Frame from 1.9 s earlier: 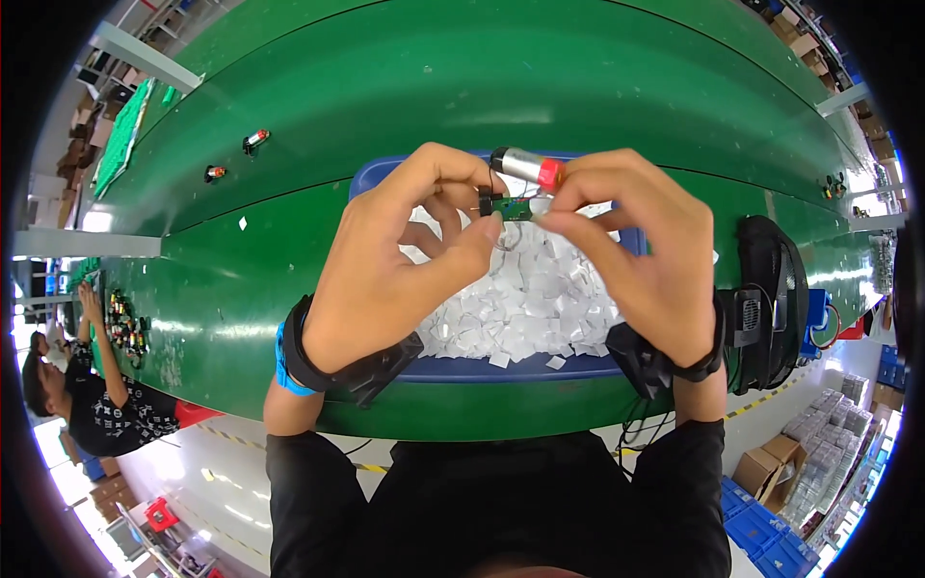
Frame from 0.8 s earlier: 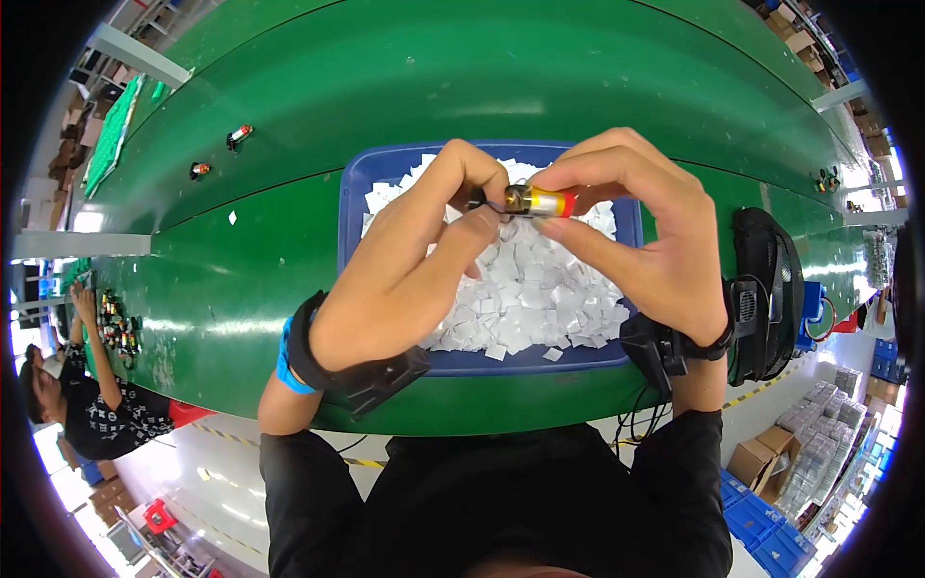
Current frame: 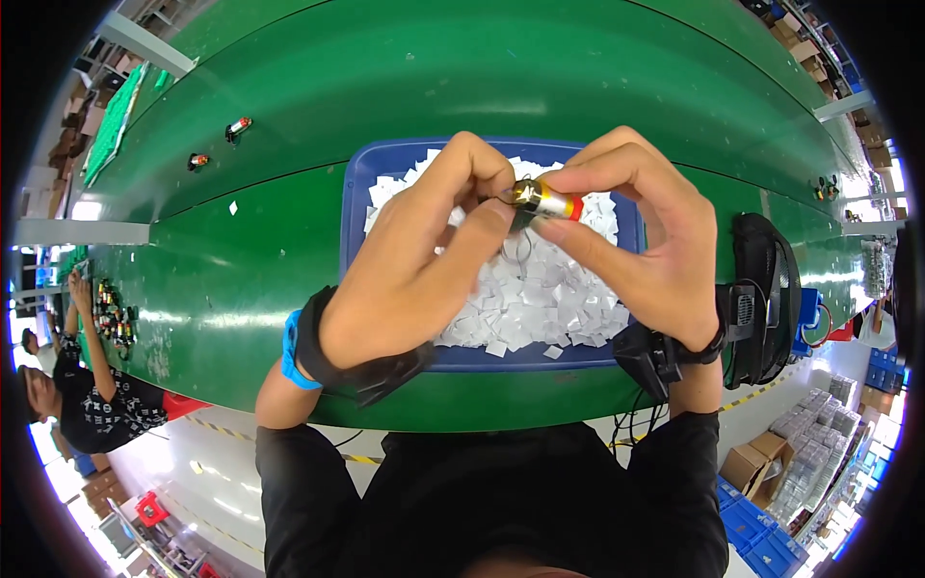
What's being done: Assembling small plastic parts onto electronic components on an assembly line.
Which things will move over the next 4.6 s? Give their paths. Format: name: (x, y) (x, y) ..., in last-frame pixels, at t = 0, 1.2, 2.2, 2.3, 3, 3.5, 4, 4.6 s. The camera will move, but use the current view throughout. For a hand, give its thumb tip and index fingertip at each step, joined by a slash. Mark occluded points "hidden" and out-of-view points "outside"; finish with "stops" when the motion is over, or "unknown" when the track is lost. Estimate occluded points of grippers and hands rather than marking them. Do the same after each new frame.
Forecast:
red-tipped battery and circuit board assembly: (538, 201) (503, 214) (527, 228) (528, 218) (517, 235) (530, 227) (530, 231) (533, 219)
left hand: (495, 207)/(496, 206) (497, 230)/(525, 199) (528, 273)/(538, 185) (534, 268)/(538, 172) (531, 267)/(534, 171) (518, 252)/(535, 177) (519, 255)/(539, 180) (538, 254)/(545, 180)
right hand: (551, 234)/(558, 189) (567, 239)/(547, 219) (568, 243)/(557, 234) (567, 247)/(562, 240) (566, 269)/(590, 233) (562, 249)/(576, 215) (563, 250)/(567, 204) (558, 264)/(590, 196)

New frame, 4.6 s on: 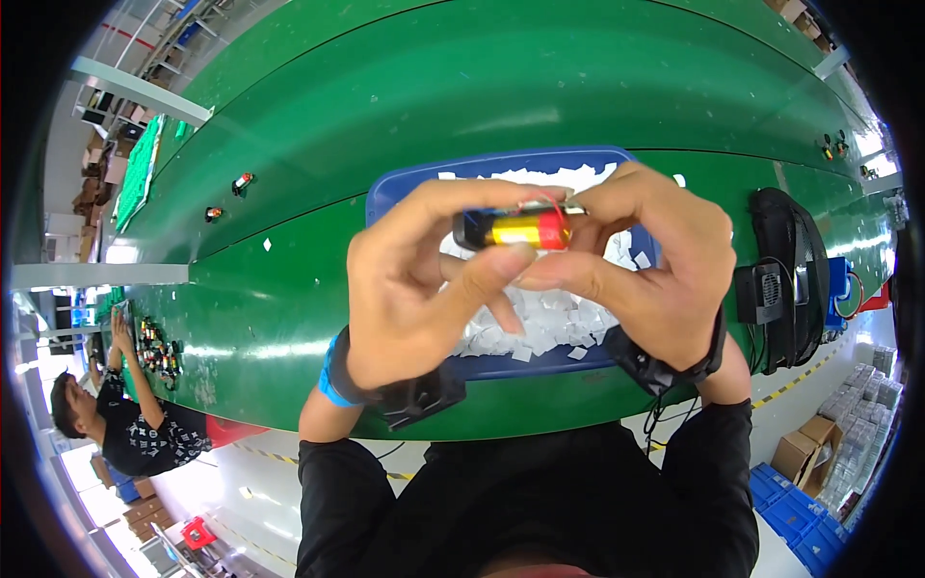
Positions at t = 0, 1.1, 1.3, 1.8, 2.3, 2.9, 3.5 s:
red-tipped battery and circuit board assembly: (515, 228) (519, 244) (515, 248) (475, 207) (390, 106) (357, 135) (357, 135)
left hand: (519, 260)/(518, 190) (506, 230)/(525, 263) (506, 241)/(522, 256) (478, 215)/(487, 190) (390, 101)/(380, 100) (362, 117)/(372, 108) (274, 221)/(283, 210)
right hand: (542, 267)/(560, 199) (529, 290)/(520, 222) (530, 282)/(517, 221) (535, 243)/(522, 194) (518, 273)/(524, 249) (517, 240)/(522, 221) (816, 123)/(826, 134)

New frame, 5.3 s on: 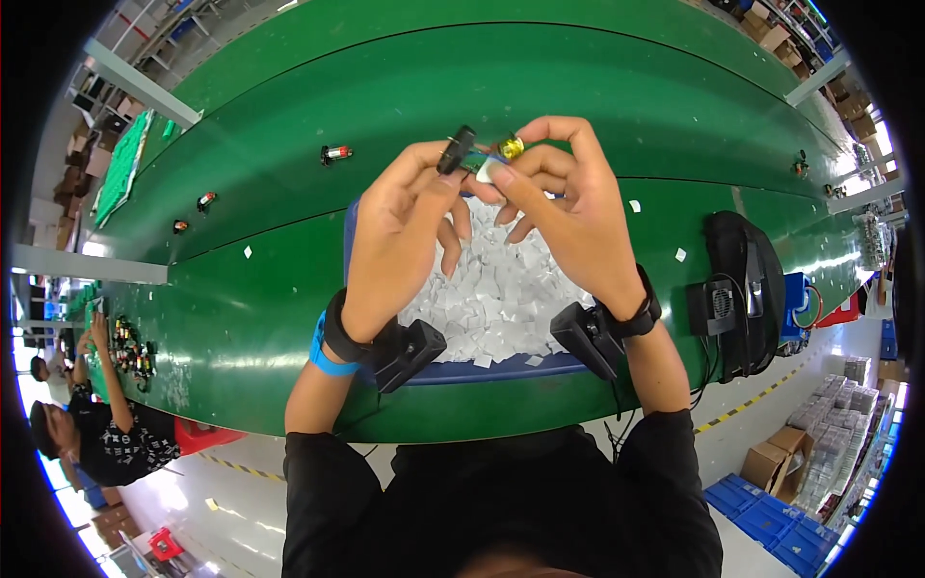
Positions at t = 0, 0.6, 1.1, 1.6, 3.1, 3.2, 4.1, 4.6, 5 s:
red-tipped battery and circuit board assembly: (481, 152) (475, 198) (489, 278) (482, 285) (447, 287) (458, 288) (500, 310) (499, 326) (488, 348)
small white square pad: (488, 171) (492, 239) (499, 289) (486, 296) hidden hidden hidden hidden hidden
left hand: (453, 179)/(467, 152) (457, 222)/(462, 210) (478, 298)/(473, 280) (466, 296)/(464, 288) (453, 313)/(456, 305) (462, 315)/(464, 308) (470, 315)/(466, 290) (458, 320)/(461, 307) (450, 318)/(456, 320)
right hand: (503, 179)/(524, 135) (502, 235)/(508, 221) (513, 282)/(517, 271) (500, 303)/(503, 284) (483, 289)/(484, 272) (484, 291)/(489, 271) (502, 321)/(501, 293) (495, 335)/(495, 302) (491, 351)/(476, 325)

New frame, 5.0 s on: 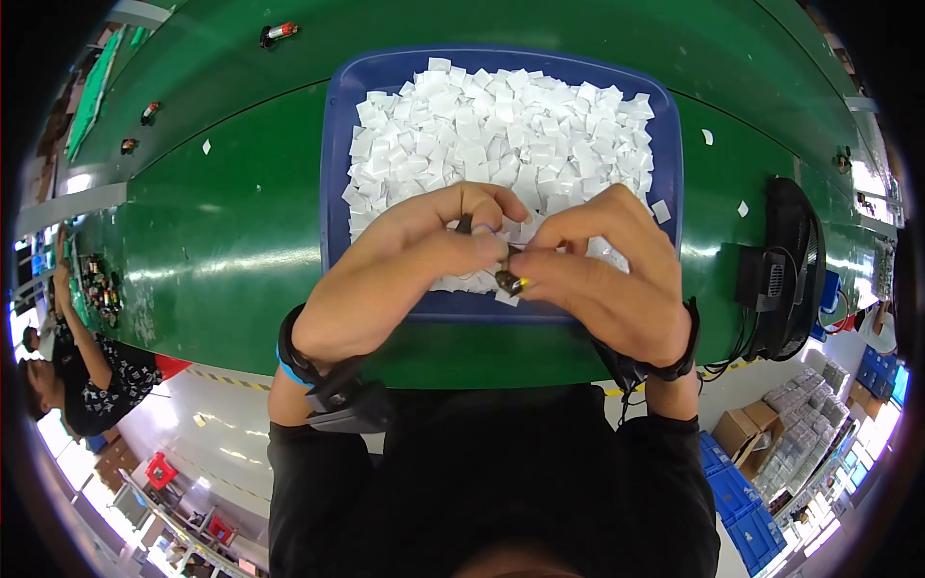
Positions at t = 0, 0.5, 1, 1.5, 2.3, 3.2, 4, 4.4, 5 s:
red-tipped battery and circuit board assembly: (502, 264) (509, 266) (513, 232) (526, 225) (522, 241) (514, 226) (519, 235) (530, 245) (515, 256)
left hand: (482, 240)/(489, 243) (487, 219)/(503, 234) (496, 229)/(521, 197) (518, 257)/(518, 195) (515, 262)/(523, 197) (509, 253)/(505, 189) (512, 262)/(516, 196) (522, 258)/(528, 214) (524, 275)/(522, 244)
right hand: (532, 292)/(524, 257) (533, 287)/(523, 256) (540, 264)/(530, 216) (546, 251)/(563, 219) (543, 276)/(567, 232) (546, 250)/(538, 224) (548, 251)/(544, 230) (545, 281)/(571, 224) (534, 291)/(557, 235)

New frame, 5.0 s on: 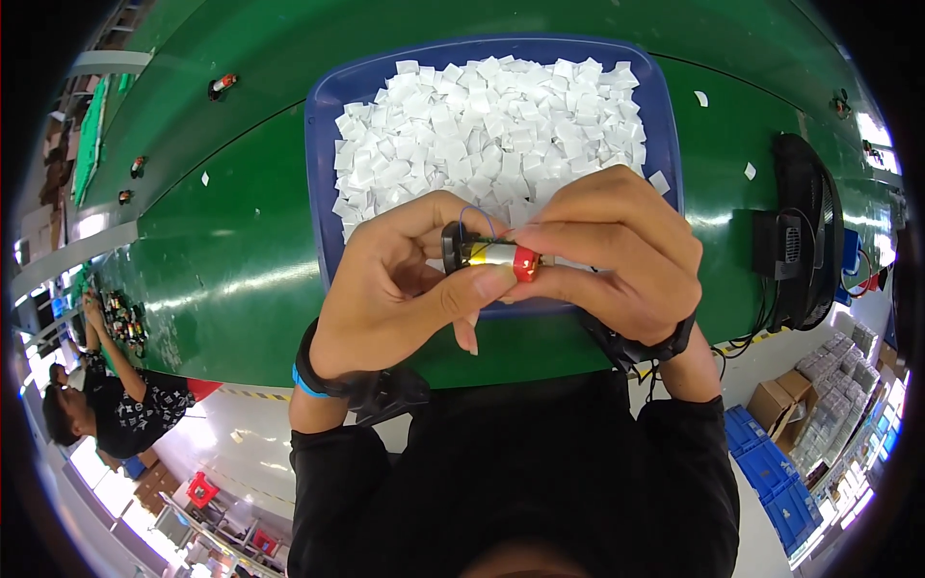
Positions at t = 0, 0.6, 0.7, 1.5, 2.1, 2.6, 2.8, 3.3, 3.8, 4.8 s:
red-tipped battery and circuit board assembly: (493, 253) (493, 267) (494, 265) (486, 248) (480, 247) (467, 247) (465, 251) (436, 240) (290, 43) (216, 87)
left hand: (503, 271)/(503, 239) (512, 300)/(505, 266) (514, 294)/(505, 263) (495, 258)/(504, 233) (501, 256)/(497, 238) (501, 257)/(484, 212) (498, 260)/(482, 217) (481, 246)/(464, 208) (297, 30)/(301, 45) (256, 163)/(281, 149)
right hand: (520, 286)/(531, 227) (527, 253)/(521, 234) (522, 258)/(520, 232) (519, 273)/(515, 225) (511, 278)/(513, 224) (520, 253)/(504, 219) (521, 258)/(494, 220) (506, 286)/(486, 236) (666, 552)/outside (406, 577)/outside

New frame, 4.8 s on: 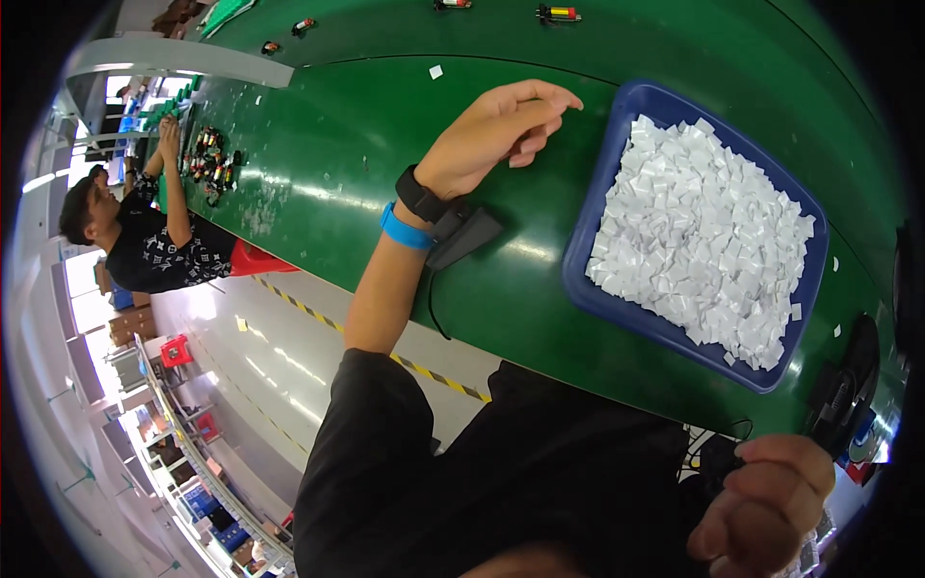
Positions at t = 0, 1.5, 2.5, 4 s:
red-tipped battery and circuit board assembly: (558, 13) (790, 256) (806, 290) (806, 285)
left hand: (561, 107)/(576, 111) (783, 203)/(761, 206) (770, 289)/(782, 249) (754, 272)/(763, 274)
right hand: (693, 528)/(715, 560) (784, 291)/(797, 262) (795, 304)/(792, 293) (779, 297)/(785, 268)

